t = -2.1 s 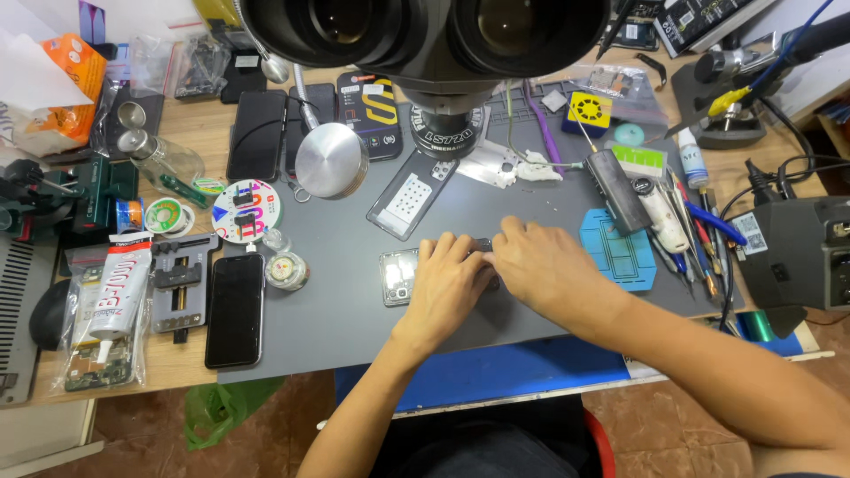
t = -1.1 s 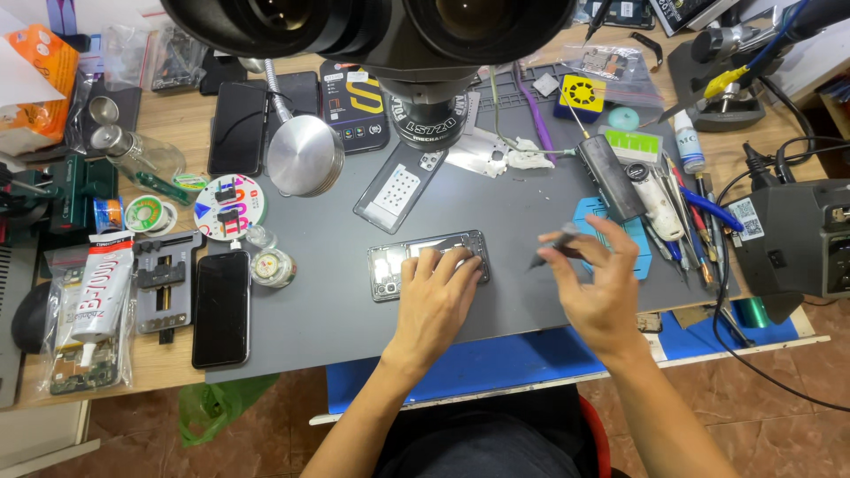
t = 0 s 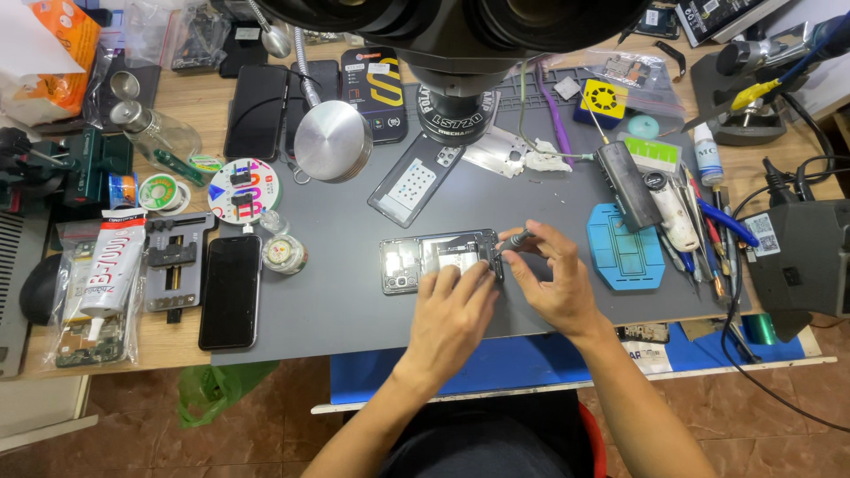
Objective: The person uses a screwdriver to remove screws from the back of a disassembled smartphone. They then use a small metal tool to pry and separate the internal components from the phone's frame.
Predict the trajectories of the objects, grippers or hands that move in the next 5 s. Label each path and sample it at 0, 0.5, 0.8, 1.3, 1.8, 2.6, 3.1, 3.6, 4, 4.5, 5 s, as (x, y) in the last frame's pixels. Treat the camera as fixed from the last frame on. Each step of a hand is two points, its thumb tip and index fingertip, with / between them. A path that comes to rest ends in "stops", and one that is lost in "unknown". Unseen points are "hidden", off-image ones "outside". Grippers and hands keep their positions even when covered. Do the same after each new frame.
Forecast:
grey precision screwdriver: (514, 242) (503, 242) (509, 243) (516, 238) (513, 241) (495, 252) (499, 252) (493, 251) (498, 250) (504, 242) (501, 252)
left hand: (496, 289)/(493, 275) (493, 303)/(489, 278) (486, 303)/(476, 276) (485, 304)/(475, 278) (485, 305)/(476, 279) (495, 280)/(490, 220) (433, 236)/(469, 246) (463, 246)/(503, 228) (458, 241)/(495, 231) (490, 271)/(483, 254) (486, 267)/(476, 262)
right hand: (506, 255)/(529, 220) (494, 257)/(509, 225) (503, 255)/(524, 224) (505, 254)/(532, 217) (504, 256)/(530, 219) (499, 278)/(499, 223) (509, 288)/(499, 232) (508, 279)/(496, 226) (507, 278)/(497, 227) (495, 256)/(507, 229) (505, 271)/(500, 260)

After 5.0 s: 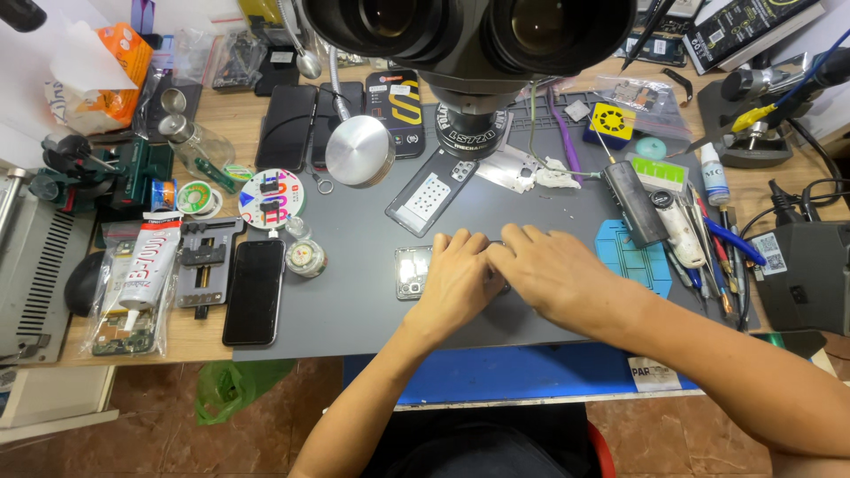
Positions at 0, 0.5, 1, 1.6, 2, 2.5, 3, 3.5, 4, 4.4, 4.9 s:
grey precision screwdriver: (513, 260) (510, 269) (560, 234) (554, 248) (557, 267) (535, 266) (526, 263) hidden hidden hidden hidden
left hand: (498, 276)/(489, 270) (505, 275)/(495, 268) (498, 259)/(488, 270) (483, 252)/(485, 245) (492, 267)/(493, 255) (486, 292)/(487, 244) (489, 291)/(489, 258) (486, 292)/(478, 255) (487, 291)/(487, 262) stops
right hand: (516, 279)/(513, 268) (511, 279)/(524, 254) (560, 247)/(561, 227) (546, 249)/(549, 244) (549, 272)/(551, 260) (520, 270)/(526, 263) (515, 271)/(518, 259) (494, 255)/(511, 261) (496, 259)/(515, 252) (500, 258)/(515, 250) (507, 257)/(520, 271)

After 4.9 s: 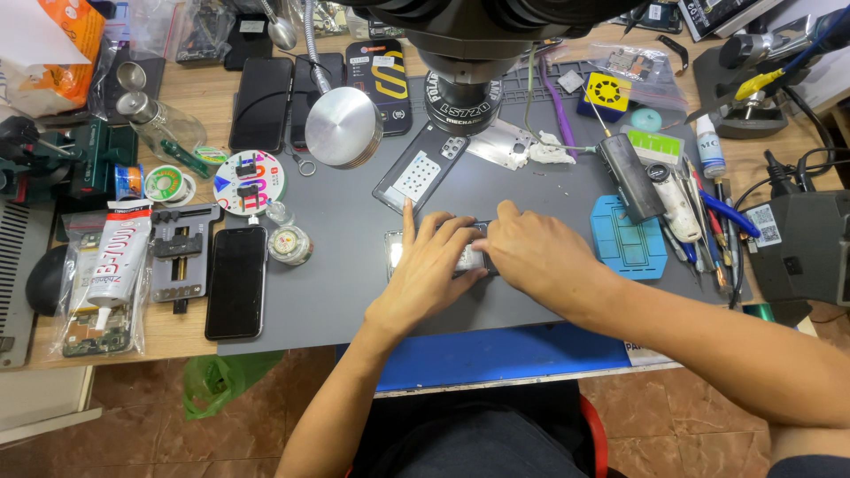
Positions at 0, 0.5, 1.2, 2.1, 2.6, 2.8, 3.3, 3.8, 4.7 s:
grey precision screwdriver: hidden hidden hidden hidden hidden hidden (503, 239) (545, 239) (536, 262)
left hand: (482, 274)/(479, 239) (487, 267)/(478, 241) (486, 253)/(476, 254) (480, 261)/(476, 251) (482, 262)/(476, 255) (481, 257)/(475, 253) (484, 256)/(478, 252) (481, 249)/(476, 241) (420, 193)/(415, 190)
right hand: (502, 238)/(516, 251) (483, 239)/(519, 233) (497, 253)/(512, 241) (493, 240)/(515, 238) (493, 254)/(499, 238) (501, 259)/(495, 237) (508, 248)/(519, 234) (537, 248)/(536, 234) (527, 266)/(531, 256)

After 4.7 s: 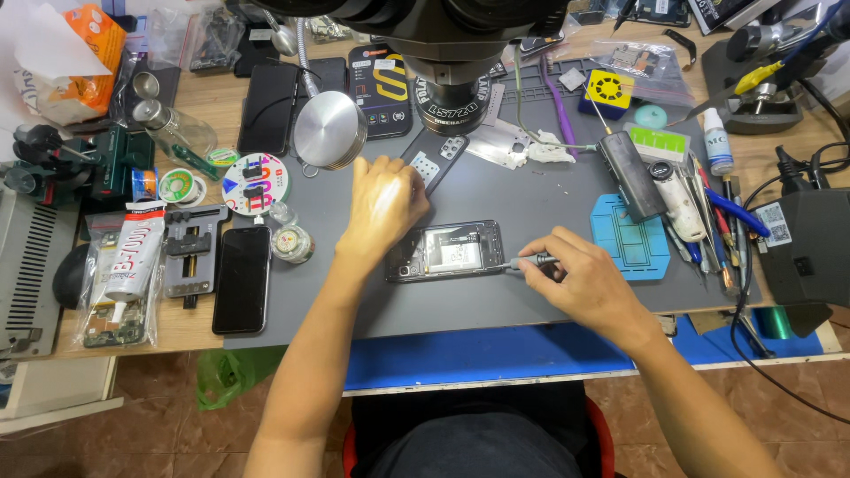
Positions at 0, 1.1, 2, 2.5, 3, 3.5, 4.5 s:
left hand: (418, 195)/(413, 192) (484, 276)/(479, 265) (485, 275)/(480, 270) (485, 276)/(479, 270) (484, 275)/(479, 270) (484, 276)/(476, 267) (489, 267)/(475, 265)
right hand: (518, 267)/(524, 257) (487, 262)/(507, 249) (497, 270)/(506, 247) (507, 245)/(512, 250) (497, 263)/(511, 257) (492, 267)/(494, 259) (528, 266)/(533, 252)

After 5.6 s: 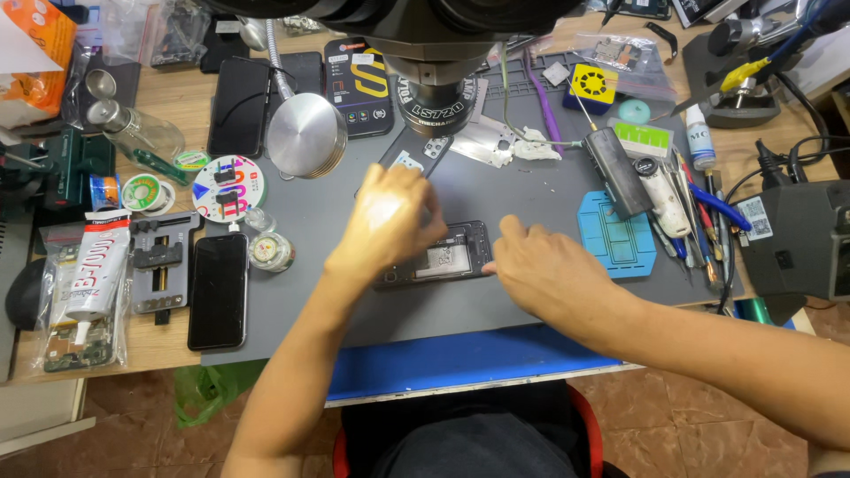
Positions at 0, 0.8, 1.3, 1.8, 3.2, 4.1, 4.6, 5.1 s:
grey precision screwdriver: hidden hidden hidden (519, 256) (527, 237) (511, 236) (513, 247) (513, 247)
metal tweezers: hidden hidden hidden hidden hidden hidden (694, 182) (685, 164)
left hand: (439, 214)/(425, 211) (471, 289)/(470, 264) (486, 272)/(480, 264) (486, 273)/(480, 266) (484, 264)/(483, 258) (432, 210)/(424, 201) (397, 182)/(395, 182) (477, 276)/(467, 216)
right hand: (502, 261)/(525, 265) (498, 275)/(488, 249) (498, 256)/(514, 244) (530, 270)/(544, 250) (528, 245)/(530, 228) (511, 241)/(523, 235) (696, 200)/(694, 198) (696, 178)/(705, 180)

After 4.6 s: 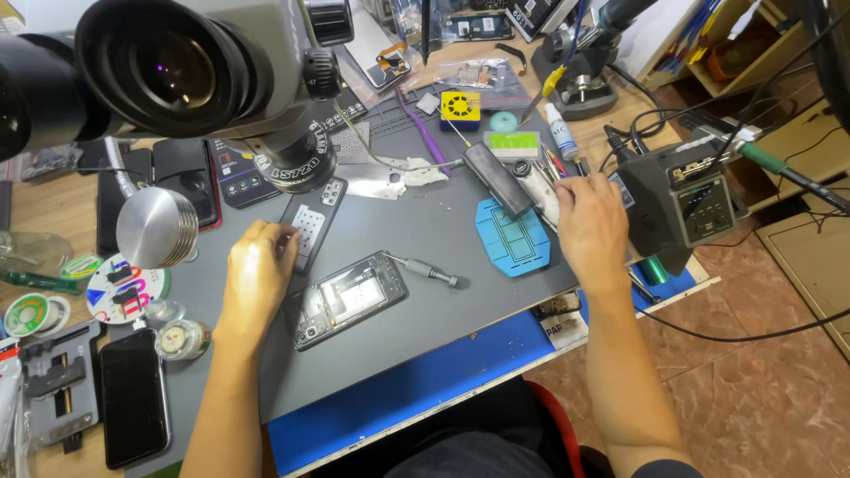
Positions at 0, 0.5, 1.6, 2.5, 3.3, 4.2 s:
metal tweezers: (555, 174) (540, 161) (397, 279) stops
left hand: (296, 237)/(293, 237) (390, 307)/(364, 254) (375, 325)/(349, 259) (375, 324)/(351, 264) (377, 324)/(356, 269) (377, 321)/(357, 273)
right hand: (561, 188)/(560, 187) (552, 170)/(560, 170) (411, 278)/(409, 273) (410, 284)/(409, 283) (412, 280)/(409, 280) (416, 287)/(410, 283)

